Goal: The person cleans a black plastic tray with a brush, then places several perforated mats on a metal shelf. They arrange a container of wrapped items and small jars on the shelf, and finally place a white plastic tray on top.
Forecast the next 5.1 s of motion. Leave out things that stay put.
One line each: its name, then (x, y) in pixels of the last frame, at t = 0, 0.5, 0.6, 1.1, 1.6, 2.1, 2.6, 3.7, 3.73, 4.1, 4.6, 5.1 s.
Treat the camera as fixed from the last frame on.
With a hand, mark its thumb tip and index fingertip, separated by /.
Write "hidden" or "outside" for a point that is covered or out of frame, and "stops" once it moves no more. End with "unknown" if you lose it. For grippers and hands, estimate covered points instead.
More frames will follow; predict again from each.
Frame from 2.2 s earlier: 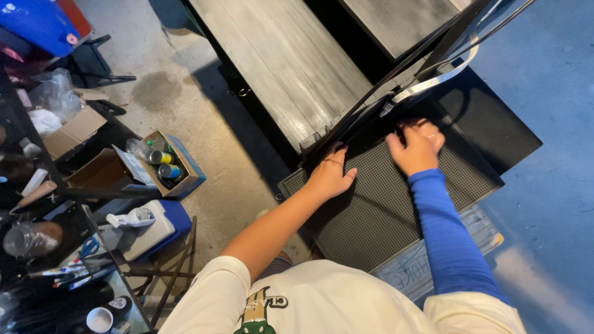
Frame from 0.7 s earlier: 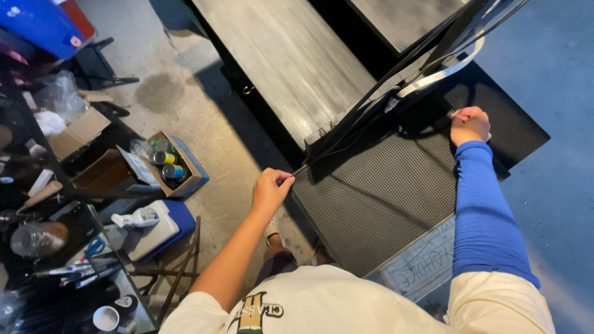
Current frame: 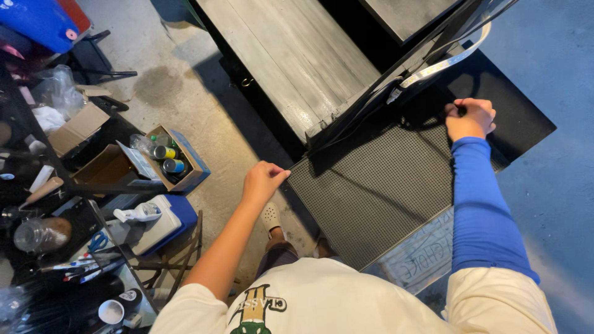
left hand: (288, 174)/(281, 173) (302, 211)/(304, 209) (304, 212)/(304, 210) (305, 211)/(303, 211) (328, 214)/(333, 184) (328, 205)/(334, 181) stops
right hand: (448, 101)/(456, 99) (387, 134)/(392, 129) (398, 110)/(404, 103) (396, 95)/(402, 91) (391, 99)/(400, 95) (392, 97)/(395, 96) (389, 99)/(396, 98) (390, 95)/(397, 95) (389, 95)/(398, 96) (396, 90)/(402, 91) (396, 91)/(403, 90) (391, 94)/(403, 93)

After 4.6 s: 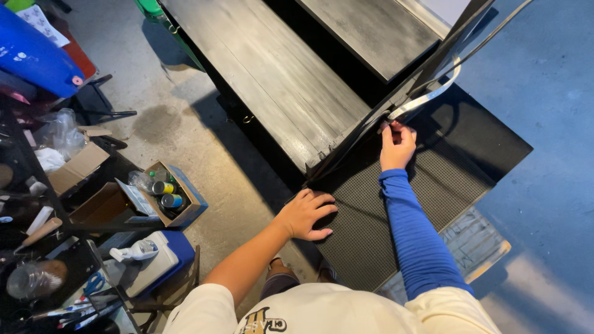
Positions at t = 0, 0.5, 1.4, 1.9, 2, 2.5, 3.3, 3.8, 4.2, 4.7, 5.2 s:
left hand: (328, 231)/(333, 209) (328, 232)/(333, 209) (327, 232)/(332, 209) (328, 232)/(333, 210) (332, 232)/(335, 208) (346, 166)/(343, 157) (353, 197)/(359, 187) (322, 258)/(339, 240) (313, 237)/(317, 229) (276, 210)/(275, 204) (286, 189)/(284, 183)
right hand: (385, 122)/(391, 120) (381, 125)/(392, 123) (385, 123)/(389, 121) (386, 121)/(390, 120) (386, 121)/(390, 120) (385, 121)/(389, 119) (396, 171)/(407, 162) (363, 206)/(388, 178) (334, 245)/(339, 223) (385, 176)/(399, 155) (389, 138)/(403, 112)

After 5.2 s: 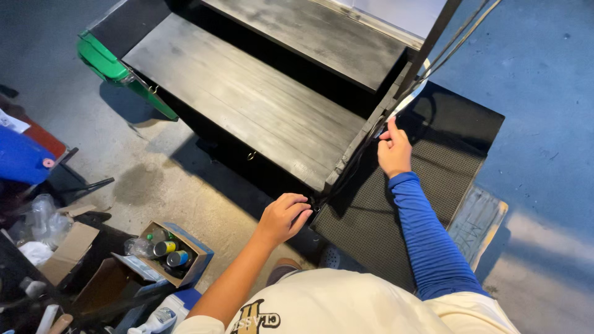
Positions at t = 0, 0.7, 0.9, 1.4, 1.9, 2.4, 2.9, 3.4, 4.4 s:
left hand: (309, 212)/(306, 207) (323, 182)/(319, 181) (321, 176)/(318, 175) (313, 179)/(310, 177) (315, 179)/(312, 178) (315, 180)/(312, 178) (315, 181)/(312, 180) (316, 181)/(313, 180) (321, 176)/(319, 175)
right hand: (383, 140)/(389, 113) (391, 142)/(390, 122) (382, 142)/(387, 131) (373, 138)/(381, 135) (371, 141)/(380, 137) (374, 137)/(380, 130) (376, 131)/(380, 131) (374, 135)/(379, 134) (380, 130)/(383, 129)

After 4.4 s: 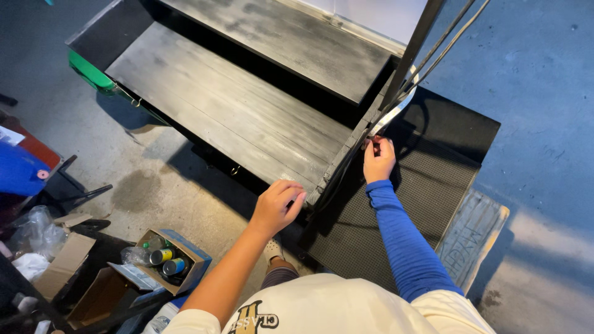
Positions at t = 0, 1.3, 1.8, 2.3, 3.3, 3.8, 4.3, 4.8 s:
left hand: (304, 194)/(302, 192) (356, 142)/(351, 143) (357, 142)/(362, 126) (361, 138)/(362, 134) (364, 140)/(366, 123) (359, 136)/(360, 136) (361, 134)/(365, 128) (361, 133)/(365, 125)

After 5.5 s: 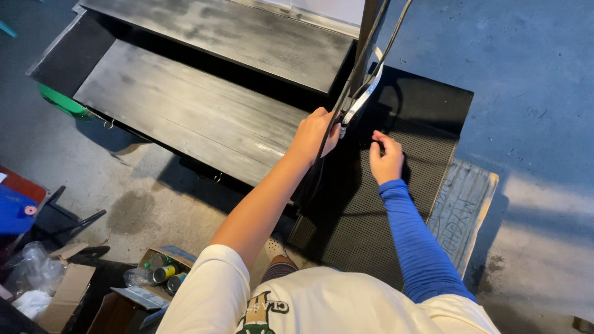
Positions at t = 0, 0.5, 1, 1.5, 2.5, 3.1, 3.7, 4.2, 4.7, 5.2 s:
left hand: (337, 125)/(338, 118) (287, 147)/(290, 142) (320, 234)/(322, 218) (323, 240)/(323, 214) (322, 242)/(320, 217) (323, 241)/(321, 217) (324, 241)/(322, 216) (310, 142)/(305, 143) (333, 134)/(332, 132) (336, 134)/(333, 128)
right hand: (375, 142)/(377, 134) (419, 160)/(428, 151) (380, 166)/(385, 154) (348, 167)/(348, 150) (341, 163)/(343, 145) (347, 135)/(352, 130) (345, 132)/(348, 129) (339, 141)/(344, 139) (338, 135)/(342, 131) (336, 136)/(342, 131)

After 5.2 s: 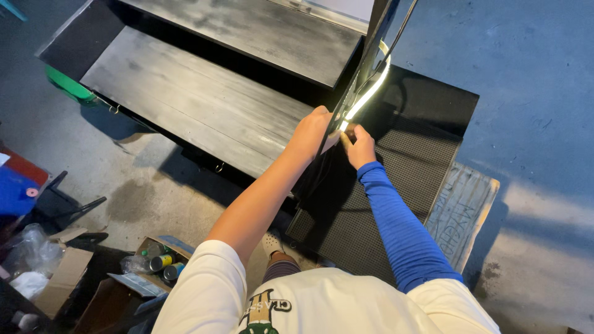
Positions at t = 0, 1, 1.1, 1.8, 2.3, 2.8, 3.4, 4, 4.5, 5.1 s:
left hand: (339, 130)/(336, 124) (299, 206)/(297, 209) (313, 226)/(305, 227) (297, 232)/(296, 227) (166, 245)/(190, 218) outside outside outside outside outside
right hand: (340, 133)/(345, 128) (371, 200)/(366, 196) (367, 210)/(360, 208) (318, 236)/(306, 222) (152, 312)/(119, 291) (103, 307)/(106, 300) outside outside outside outside

